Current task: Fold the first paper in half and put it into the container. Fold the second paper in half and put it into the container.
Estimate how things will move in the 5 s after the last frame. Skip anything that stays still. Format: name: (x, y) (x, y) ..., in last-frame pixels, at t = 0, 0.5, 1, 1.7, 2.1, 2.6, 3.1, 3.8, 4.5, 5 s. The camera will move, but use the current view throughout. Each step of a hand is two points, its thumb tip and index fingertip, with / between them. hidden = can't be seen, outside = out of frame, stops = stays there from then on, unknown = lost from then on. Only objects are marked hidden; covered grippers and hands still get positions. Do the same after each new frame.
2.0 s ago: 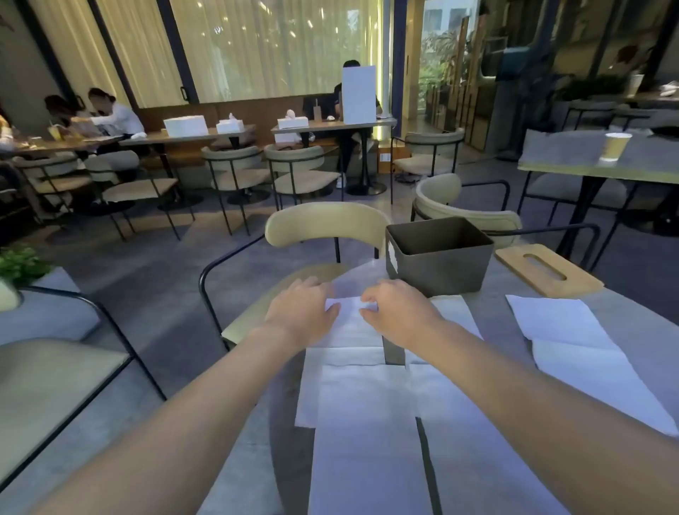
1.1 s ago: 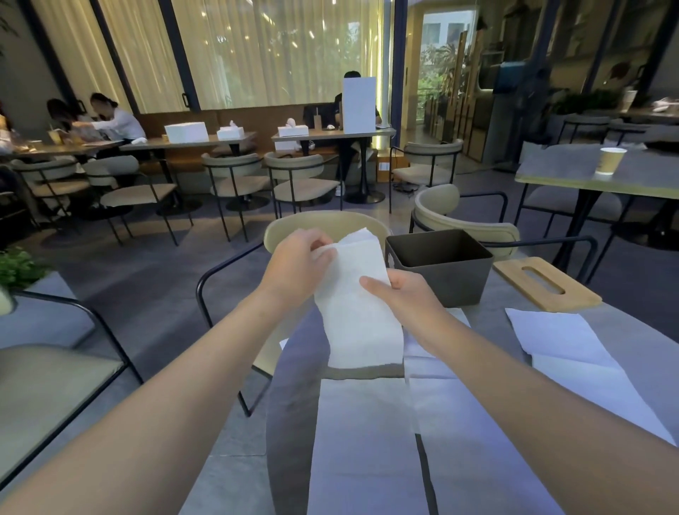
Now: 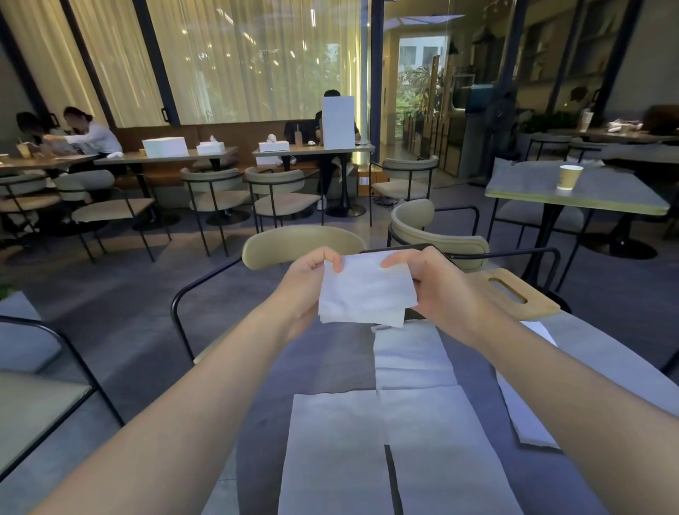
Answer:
white paper napkin: (366, 289) (397, 258) (405, 267) hidden hidden hidden hidden hidden hidden hidden
white paper napkin: (412, 363) (412, 363) (412, 363) (410, 362) (407, 360) (401, 315) (403, 309) (396, 294) (409, 263) (402, 269)
left hand: (331, 281)/(339, 274) (367, 257)/(375, 256) (384, 258)/(385, 270) (382, 329)/(375, 332) (380, 328)/(384, 337) (374, 276)/(366, 279) (384, 287)/(379, 297) (350, 293)/(361, 285) (380, 254)/(386, 258) (373, 261)/(382, 272)
right hand: (398, 263)/(383, 269) (413, 248)/(405, 250) (423, 253)/(417, 259) (425, 337)/(427, 350) (424, 330)/(424, 339) (416, 310)/(413, 313) (424, 284)/(412, 281) (429, 274)/(413, 281) (432, 250)/(422, 251) (431, 261)/(420, 270)

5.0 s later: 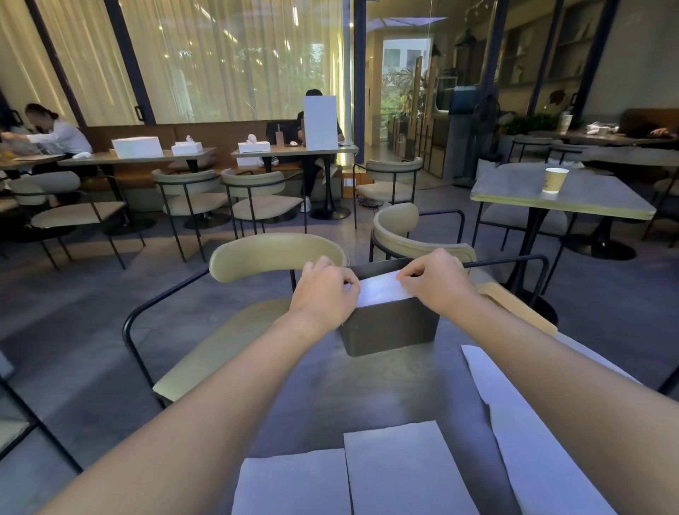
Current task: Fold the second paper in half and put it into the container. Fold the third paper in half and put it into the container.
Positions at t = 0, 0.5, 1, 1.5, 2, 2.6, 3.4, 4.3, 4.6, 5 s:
white paper napkin: (525, 435) (525, 435) (567, 439) (549, 441) (459, 370) (424, 370) (396, 331) (378, 290) (386, 322) hidden
left hand: (346, 283)/(358, 294) (424, 290)/(424, 301) (497, 358)/(494, 354) (472, 357)/(480, 367) (393, 295)/(381, 290) (381, 313)/(388, 302) (331, 283)/(360, 276) (348, 285)/(358, 291) (362, 307)/(361, 306) (369, 408)/(374, 427)
right hand: (414, 280)/(402, 290) (467, 297)/(460, 307) (554, 374)/(557, 390) (518, 359)/(520, 347) (446, 327)/(441, 334) (436, 308)/(417, 298) (417, 304)/(406, 298) (408, 275)/(399, 289) (403, 301)/(403, 312) (411, 408)/(419, 437)

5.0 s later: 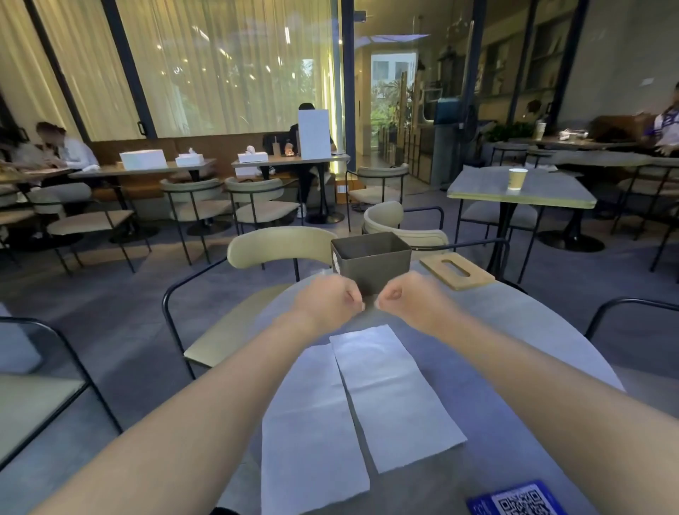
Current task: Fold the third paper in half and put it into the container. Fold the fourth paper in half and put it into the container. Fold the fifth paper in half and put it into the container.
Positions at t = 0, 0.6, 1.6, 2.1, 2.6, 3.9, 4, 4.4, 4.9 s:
white paper napkin: (393, 393) (394, 393) (380, 314) (369, 302) (365, 291) (362, 253) (354, 254) stops
white paper napkin: (311, 425) (311, 425) (311, 425) (311, 425) (311, 425) (311, 425) (311, 425) (311, 425) (323, 418)
left hand: (358, 305)/(361, 317) (346, 337)/(354, 343) (369, 300)/(370, 310) (354, 291)/(364, 284) (329, 277)/(347, 274) (341, 245)/(344, 255) (338, 253)/(339, 262) (300, 318)/(304, 323) (294, 363)/(298, 365)
right hand: (384, 306)/(388, 319) (400, 345)/(399, 351) (386, 299)/(385, 303) (398, 292)/(385, 289) (387, 283)/(379, 280) (376, 241)/(373, 251) (364, 247)/(363, 257) (326, 319)/(327, 326) (322, 365)/(318, 375)

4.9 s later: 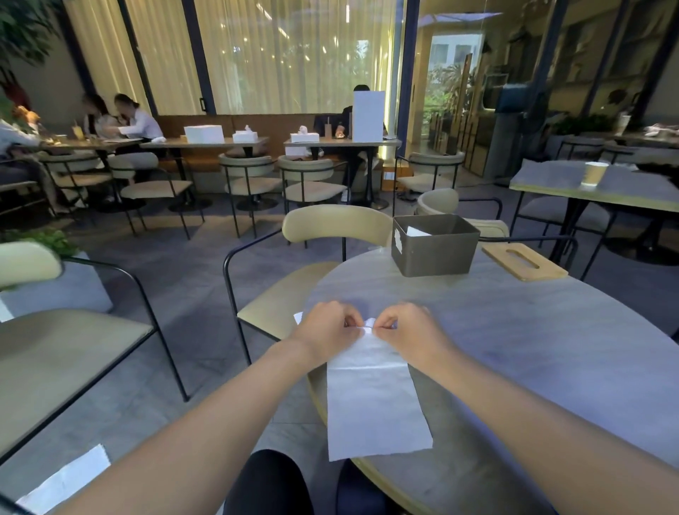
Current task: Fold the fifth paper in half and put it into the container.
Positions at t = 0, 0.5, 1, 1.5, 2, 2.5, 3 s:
white paper napkin: (371, 388) (371, 326) (399, 318) (398, 318) (403, 303) (422, 261) (433, 232)
left hand: (357, 328)/(360, 331) (358, 267)/(358, 269) (386, 278)/(379, 298) (387, 291)/(389, 294) (369, 286)/(379, 283) (403, 243)/(407, 244) (408, 222)/(418, 224)
right hand: (383, 334)/(379, 343) (382, 311)/(387, 323) (421, 289)/(413, 292) (427, 291)/(419, 288) (440, 280)/(428, 285) (448, 250)/(442, 250) (456, 219)/(451, 220)

